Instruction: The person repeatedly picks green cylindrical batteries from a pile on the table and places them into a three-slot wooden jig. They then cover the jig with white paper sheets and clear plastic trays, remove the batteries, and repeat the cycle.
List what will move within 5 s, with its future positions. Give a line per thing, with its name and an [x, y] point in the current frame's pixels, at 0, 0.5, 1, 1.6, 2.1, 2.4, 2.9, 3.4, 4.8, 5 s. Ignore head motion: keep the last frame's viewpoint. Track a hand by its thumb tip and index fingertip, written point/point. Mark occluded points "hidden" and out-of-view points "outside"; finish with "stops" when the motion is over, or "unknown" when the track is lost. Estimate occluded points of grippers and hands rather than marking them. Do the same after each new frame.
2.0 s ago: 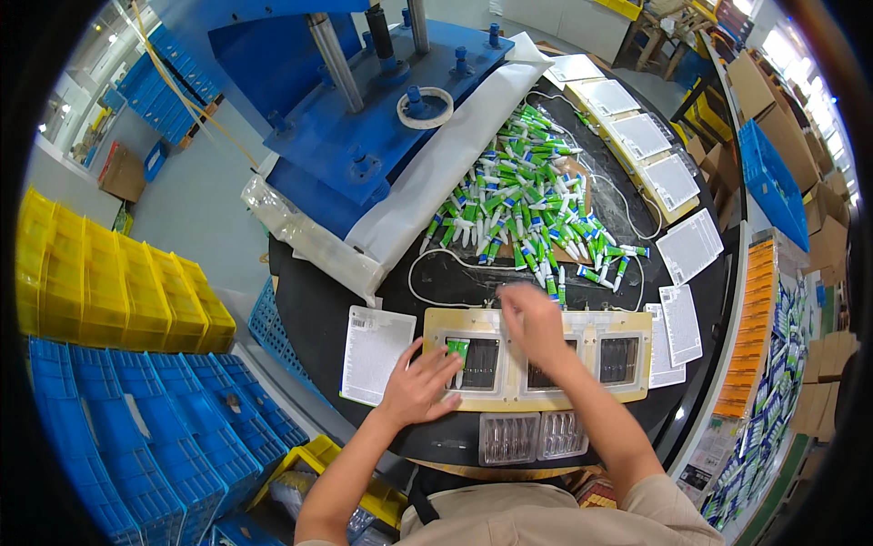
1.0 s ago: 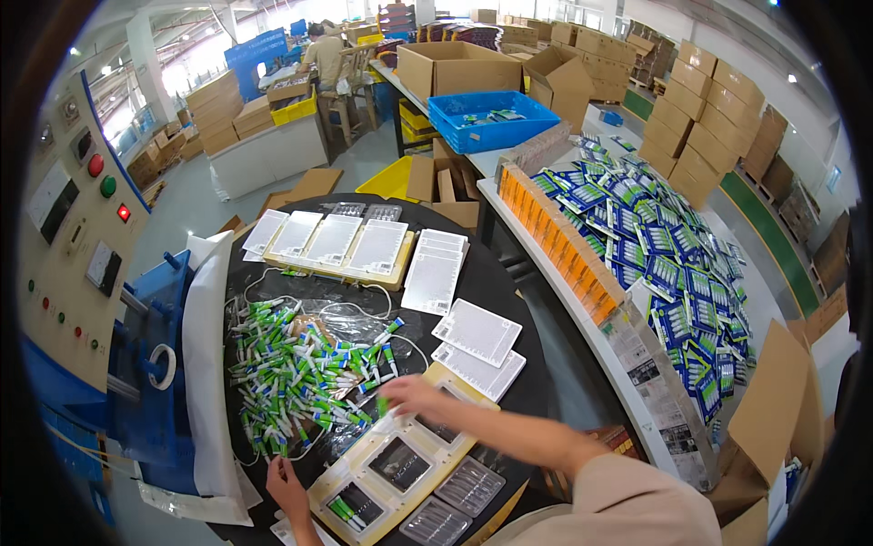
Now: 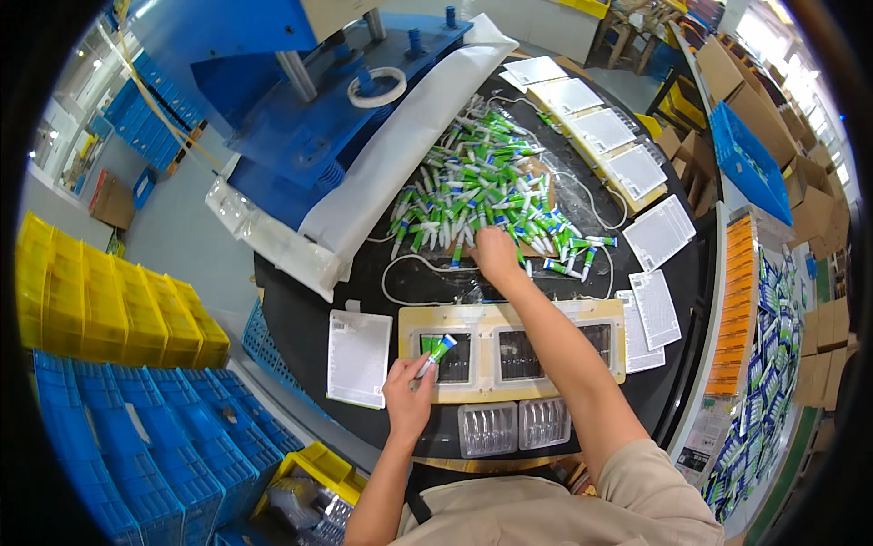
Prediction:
green and white glue tube: hidden [459, 251] [459, 251] [468, 303] [476, 348] [471, 354] stops
left hand: [431, 368]/[427, 355] [447, 374]/[446, 360] [449, 381]/[453, 360] [466, 386]/[460, 361] [464, 384]/[461, 358] [464, 385]/[460, 360] [464, 387]/[461, 360] [457, 385]/[456, 356] [503, 363]/[504, 355] [502, 367]/[506, 356]
right hand: [472, 251]/[483, 250] [479, 381]/[467, 364] [474, 368]/[464, 353] [466, 262]/[458, 252] [477, 358]/[481, 343] [469, 367]/[477, 349] [476, 389]/[465, 365] [493, 348]/[490, 337] [530, 360]/[534, 348] [514, 367]/[520, 357]

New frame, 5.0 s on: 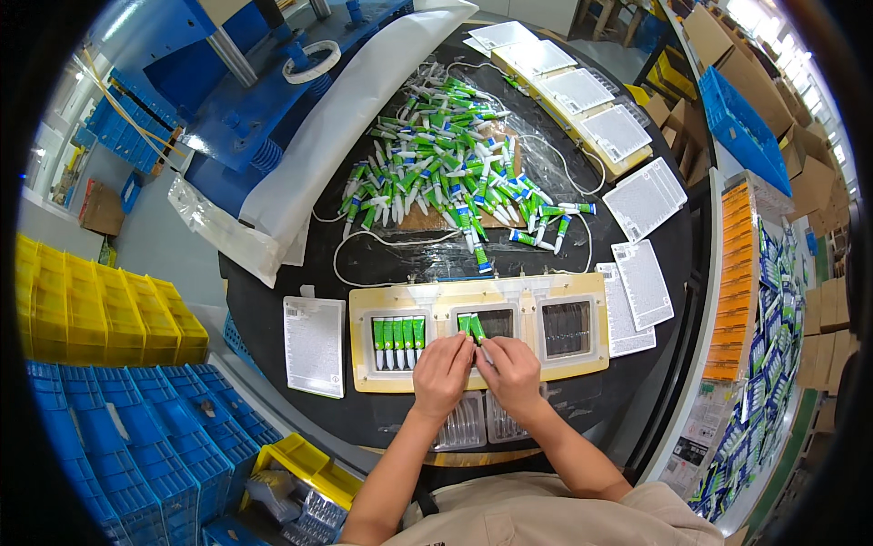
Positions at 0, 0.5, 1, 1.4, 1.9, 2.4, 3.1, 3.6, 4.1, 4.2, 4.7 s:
green and white glue tube: hidden hidden [440, 225] [461, 332] [487, 330] stops
green and white glue tube: hidden hidden hidden [521, 264] [501, 329] stops
green and white glue tube: hidden hidden hidden hidden [530, 241] [526, 239] [517, 330] [515, 333] [505, 327] stops
left hand: [468, 352]/[469, 340] [469, 300]/[452, 286] [448, 230]/[440, 225] [452, 342]/[450, 326] [482, 359]/[492, 341] [494, 375]/[500, 345] [499, 374]/[498, 339] [496, 375]/[497, 339] [495, 378]/[494, 339] stops
right hand: [481, 352]/[485, 341] [479, 261]/[493, 260] [515, 261]/[522, 261] [515, 272]/[518, 263] [505, 344]/[508, 335] [536, 255]/[541, 245] [530, 366]/[523, 349] [519, 379]/[517, 366] [513, 374]/[503, 357] [514, 371]/[501, 351] [514, 365]/[506, 353]

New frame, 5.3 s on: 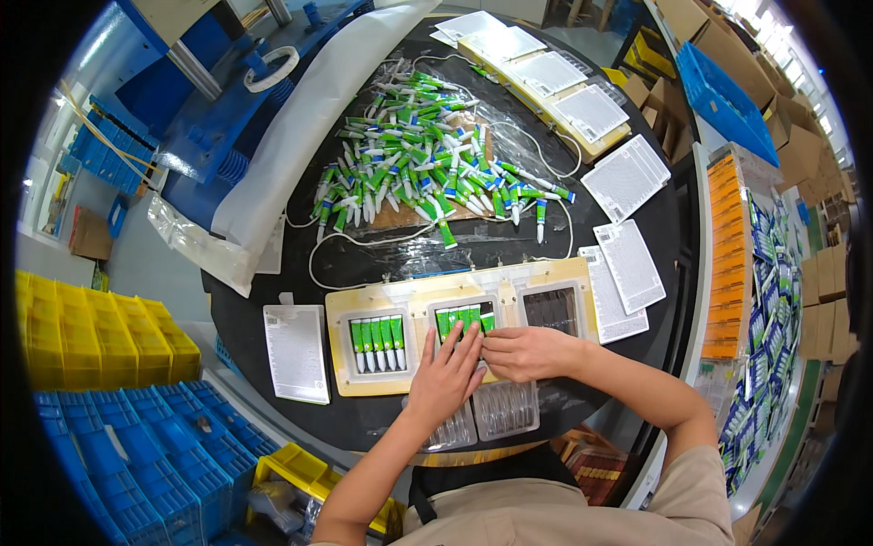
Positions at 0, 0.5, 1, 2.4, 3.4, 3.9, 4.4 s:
green and white glue tube: hidden hidden hidden [519, 203] [543, 313] stops
green and white glue tube: hidden hidden hidden [531, 211] [551, 311] stops
green and white glue tube: hidden hidden hidden hidden [556, 190] [552, 191] [581, 310]
left hand: [482, 371]/[477, 336] [481, 376]/[475, 339] [510, 243]/[489, 230] [510, 219]/[507, 209] [548, 356]/[549, 331] [553, 374]/[557, 346] [545, 381]/[549, 351]
right hand: [504, 362]/[497, 355] [492, 353]/[489, 334] [533, 238]/[550, 234] [557, 214]/[550, 205] [558, 338]/[561, 325] [549, 200]/[549, 190] [577, 327]/[580, 314]

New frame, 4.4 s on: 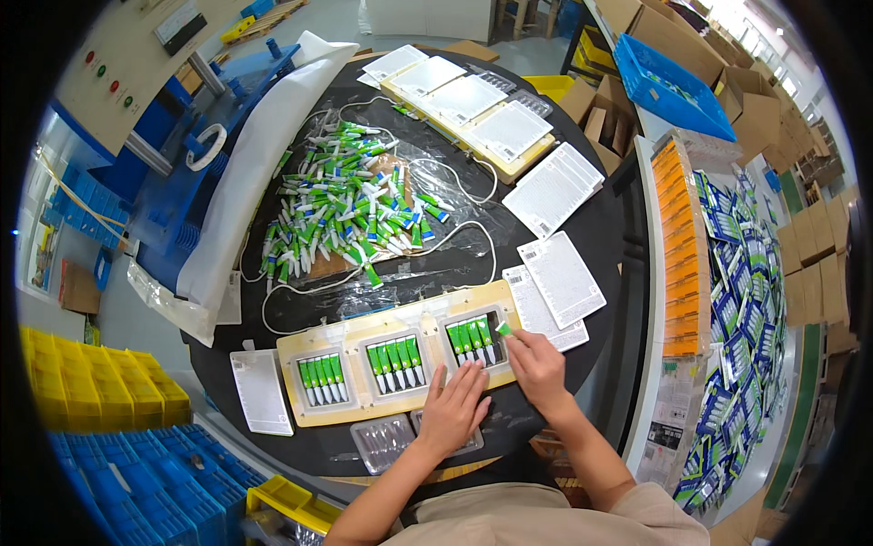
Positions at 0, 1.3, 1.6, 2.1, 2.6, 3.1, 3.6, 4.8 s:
white printed backing card: [562, 278] [486, 355] stops
white printed backing card: [261, 392] [267, 384] [266, 383] [281, 406] [336, 373] [337, 370] [338, 371] [328, 379]
white printed backing card: [543, 311] [543, 311] [543, 311] [547, 299] [550, 293] [405, 378] [410, 377] [400, 372]
round black turntable: [396, 259] [396, 259] [396, 259] [396, 259] [396, 259] [396, 259] [396, 259] [388, 241]
left hand: [487, 401]/[484, 373] [286, 429]/[268, 389] [279, 425]/[271, 397] [301, 446]/[293, 419] [353, 417]/[353, 390] [366, 421]/[368, 391] [376, 423]/[368, 391] [360, 438]/[358, 421]
right hand: [512, 347]/[510, 335] [503, 398]/[490, 377] [500, 391]/[490, 368] [566, 338]/[554, 308] [582, 318]/[567, 297] [436, 417]/[426, 395] [442, 418]/[432, 394] [611, 295]/[603, 299]

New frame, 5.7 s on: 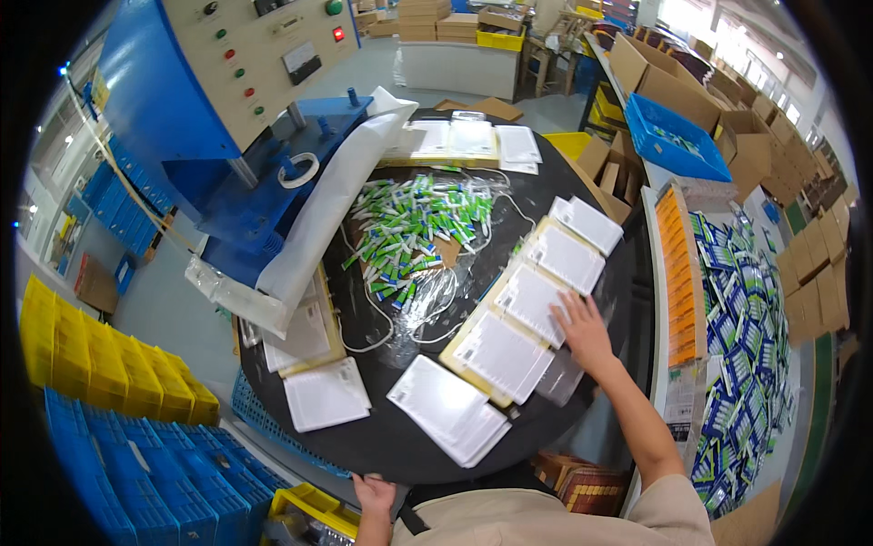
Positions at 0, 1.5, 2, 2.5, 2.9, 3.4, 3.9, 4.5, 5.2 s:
round black turntable: [430, 273] [426, 291] stops
stack of sealed glue packs: hidden [495, 401] [709, 370] hidden hidden hidden hidden hidden hidden
clear plastic blister tray: hidden [413, 449] [416, 432] [400, 431] [401, 432] [365, 427] [371, 368] stops
clear plastic blister tray: hidden [461, 429] [461, 429] [457, 427] [466, 426] [469, 420] [436, 362] stops
clear plastic blister tray: hidden hidden hidden hidden hidden hidden [472, 426] [474, 423] [495, 413]
left hand: [351, 467]/[369, 454] [438, 402]/[451, 382] [433, 449]/[427, 432] [406, 462]/[403, 454] [407, 456]/[403, 455] [381, 449]/[380, 445] [395, 399]/[390, 387] [364, 402]/[371, 390] [462, 472]/[466, 451]
right hand: [568, 332]/[556, 307] [533, 413]/[523, 401] [718, 405]/[716, 407] [471, 457]/[468, 438] [479, 449]/[476, 442] [478, 447]/[477, 444] [446, 382]/[443, 374] [480, 452]/[478, 442] [509, 424]/[509, 419]

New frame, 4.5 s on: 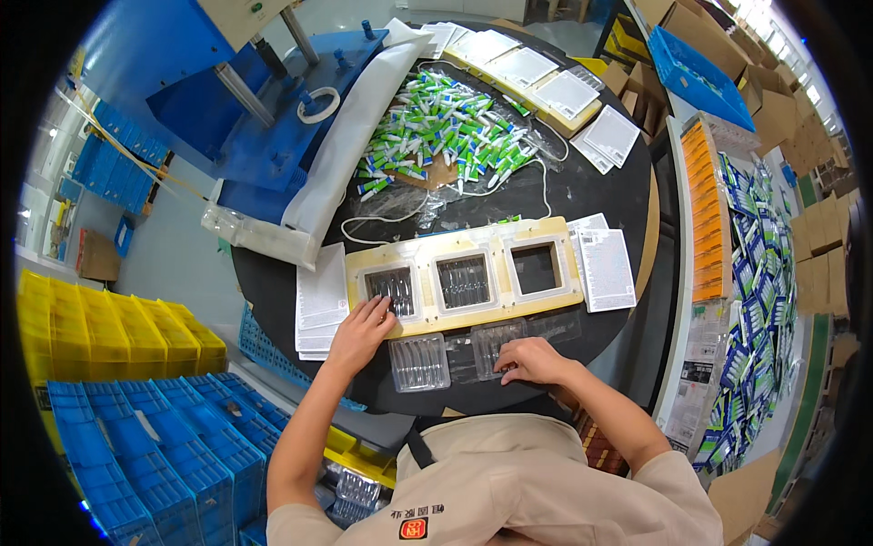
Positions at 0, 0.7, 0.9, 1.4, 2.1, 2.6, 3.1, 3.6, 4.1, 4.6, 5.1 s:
green and white glue tube: hidden hidden hidden hidden [361, 220] [367, 289] stops
green and white glue tube: hidden hidden hidden hidden hidden [414, 180] [414, 180] [435, 237] [404, 286] [394, 287] hidden
green and white glue tube: hidden hidden hidden hidden hidden hidden hidden hidden [377, 238] [400, 288] [402, 290]
green and white glue tube: hidden hidden hidden hidden hidden hidden hidden [391, 177] [391, 177] [391, 177] [407, 257]
clear plastic blister tray: [498, 348] [527, 336] [540, 272] [537, 274] [536, 268] stops
left hand: [381, 327]/[389, 314] [486, 402]/[491, 378] [493, 390]/[493, 365] [444, 320]/[443, 301] [364, 240]/[360, 231] [382, 315]/[375, 305] [377, 283]/[371, 266] [386, 193]/[388, 186] [378, 244]/[376, 229] [406, 314]/[404, 303] [410, 304]/[399, 304]
right hand: [505, 380]/[502, 369] [541, 349]/[543, 343] [555, 299]/[556, 294] [534, 310]/[540, 298] [423, 183]/[429, 174] [414, 316]/[397, 299] [418, 214]/[417, 205] [435, 249]/[430, 233] [422, 311]/[406, 294] [415, 199]/[418, 188] [439, 271]/[428, 261]

